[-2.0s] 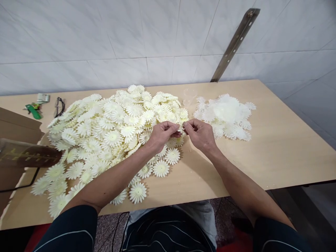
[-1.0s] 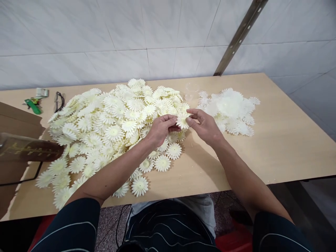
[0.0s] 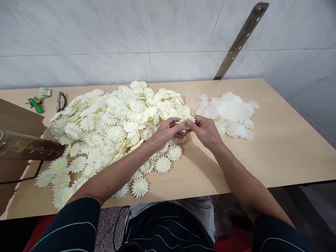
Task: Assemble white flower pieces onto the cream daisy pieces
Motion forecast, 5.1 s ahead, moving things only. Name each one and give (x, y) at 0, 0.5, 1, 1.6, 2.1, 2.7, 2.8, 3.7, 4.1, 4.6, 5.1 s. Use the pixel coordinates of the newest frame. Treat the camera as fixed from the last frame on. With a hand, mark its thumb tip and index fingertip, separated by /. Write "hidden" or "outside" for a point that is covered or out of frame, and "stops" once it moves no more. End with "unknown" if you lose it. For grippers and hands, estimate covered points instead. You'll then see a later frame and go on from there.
stack of cream daisy pieces: (186, 121) (183, 122) (181, 121) (175, 118) (183, 122) (184, 122) (184, 121) (183, 127) (180, 121) (183, 122) (187, 122)
thin white flower piece: hidden hidden hidden (196, 122) (233, 106) hidden hidden hidden hidden hidden hidden
left hand: (189, 122)/(182, 120) (184, 115)/(178, 122) (183, 113)/(176, 121) (175, 109)/(168, 120) (187, 118)/(177, 125) (184, 122)/(178, 125) (183, 121)/(179, 125) (185, 120)/(180, 125) (178, 111)/(171, 119) (181, 115)/(175, 120) (187, 118)/(178, 129)
right hand: (183, 120)/(187, 127) (183, 129)/(188, 133) (184, 128)/(183, 123) (191, 122)/(192, 121) (231, 108)/(230, 98) (180, 122)/(187, 132) (180, 122)/(189, 133) (178, 128)/(187, 131) (182, 126)/(188, 132) (187, 122)/(188, 124) (190, 119)/(191, 125)

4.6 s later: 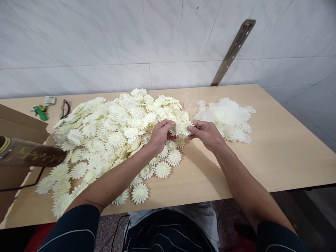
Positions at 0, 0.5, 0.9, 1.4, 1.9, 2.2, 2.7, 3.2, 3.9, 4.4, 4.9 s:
stack of cream daisy pieces: (182, 127) (186, 127) (185, 128) (185, 127) (186, 128) (184, 128) (182, 128) (172, 120) (176, 123) (182, 127) (183, 131)
thin white flower piece: hidden hidden hidden hidden hidden hidden hidden (187, 125) (210, 115) hidden hidden
left hand: (179, 121)/(174, 125) (185, 123)/(177, 134) (189, 126)/(180, 131) (182, 126)/(175, 125) (182, 131)/(184, 128) (181, 129)/(181, 130) (180, 128)/(180, 128) (169, 116)/(167, 122) (175, 118)/(172, 124) (180, 126)/(181, 126) (186, 133)/(185, 127)
right hand: (186, 127)/(187, 129) (188, 125)/(190, 130) (182, 129)/(190, 135) (184, 130)/(189, 132) (182, 136)/(185, 132) (180, 132)/(184, 133) (180, 131)/(184, 132) (186, 127)/(190, 129) (209, 113)/(211, 116) (191, 121)/(187, 135) (185, 128)/(189, 131)

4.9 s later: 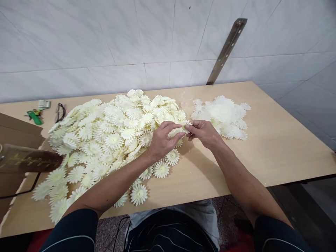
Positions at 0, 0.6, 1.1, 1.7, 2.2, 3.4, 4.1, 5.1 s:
stack of cream daisy pieces: (180, 130) (180, 126) (180, 127) (180, 129) (178, 127) (169, 131) (169, 128) (179, 125)
thin white flower piece: hidden hidden hidden hidden hidden (187, 127) (195, 120) hidden
left hand: (183, 132)/(182, 126) (178, 126)/(177, 131) (181, 127)/(178, 131) (180, 125)/(175, 133) (177, 122)/(172, 133) (176, 118)/(167, 125) (173, 117)/(165, 124) (186, 132)/(177, 128)
right hand: (181, 127)/(186, 130) (177, 130)/(184, 135) (176, 129)/(186, 136) (174, 131)/(185, 139) (177, 129)/(182, 134) (190, 127)/(195, 131) (199, 123)/(203, 131) (184, 123)/(189, 130)

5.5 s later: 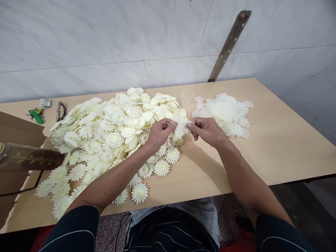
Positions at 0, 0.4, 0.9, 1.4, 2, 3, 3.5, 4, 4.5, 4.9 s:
stack of cream daisy pieces: (180, 127) (177, 120) (179, 121) (181, 125) (179, 128) (178, 129) (180, 131) (182, 127) (172, 115) (174, 120)
thin white flower piece: hidden (196, 118) (232, 104) hidden hidden hidden hidden hidden hidden hidden
thin white flower piece: hidden hidden hidden (186, 123) (231, 104) hidden hidden hidden hidden hidden
left hand: (182, 123)/(175, 126) (180, 121)/(173, 125) (183, 122)/(176, 126) (187, 128)/(181, 130) (182, 124)/(176, 126) (177, 120)/(177, 124) (180, 123)/(180, 123) (181, 127)/(180, 124) (171, 114)/(163, 114) (173, 120)/(167, 116)
right hand: (184, 124)/(190, 132) (198, 118)/(203, 129) (229, 100)/(232, 99) (185, 123)/(189, 128) (233, 103)/(232, 100) (175, 121)/(181, 133) (180, 137)/(182, 134) (178, 132)/(184, 133) (186, 125)/(191, 130) (190, 122)/(193, 130)

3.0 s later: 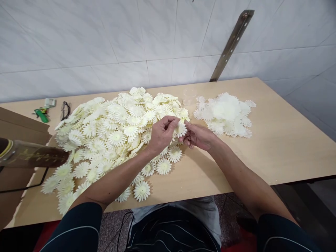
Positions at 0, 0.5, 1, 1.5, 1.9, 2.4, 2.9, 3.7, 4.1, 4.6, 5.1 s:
stack of cream daisy pieces: (181, 128) (182, 130) (184, 126) (174, 114) (177, 120) (181, 122) (182, 124) (188, 125) (187, 129) (188, 128) (182, 129)
thin white flower piece: hidden hidden hidden (189, 124) (192, 123) (229, 103) hidden hidden hidden hidden hidden
left hand: (179, 119)/(179, 123) (182, 122)/(182, 122) (183, 126)/(182, 123) (173, 113)/(166, 114) (175, 119)/(169, 115) (181, 124)/(173, 120) (183, 125)/(177, 124) (182, 121)/(181, 124) (190, 127)/(182, 130) (188, 122)/(180, 129) (180, 127)/(176, 130)
right hand: (177, 120)/(183, 132) (182, 136)/(184, 133) (180, 131)/(186, 132) (189, 124)/(193, 130) (192, 121)/(195, 129) (225, 107)/(228, 109) (211, 109)/(213, 108) (181, 125)/(193, 131) (181, 130)/(191, 134) (179, 130)/(191, 133) (183, 134)/(189, 133)

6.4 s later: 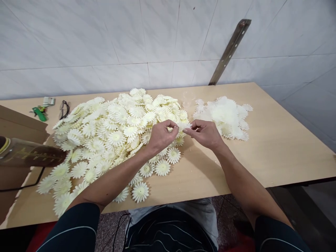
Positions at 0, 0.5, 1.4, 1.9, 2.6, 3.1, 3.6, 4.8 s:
thin white flower piece: hidden hidden (184, 127) (197, 117) (237, 109) hidden hidden hidden
left hand: (178, 128)/(178, 130) (186, 129)/(180, 132) (182, 125)/(178, 128) (181, 121)/(175, 125) (182, 122)/(175, 126) stops
right hand: (180, 131)/(191, 133) (177, 132)/(188, 135) (186, 129)/(188, 131) (200, 116)/(200, 122) (239, 110)/(239, 106) (174, 135)/(179, 125) (180, 128)/(179, 128) (212, 104)/(212, 115)

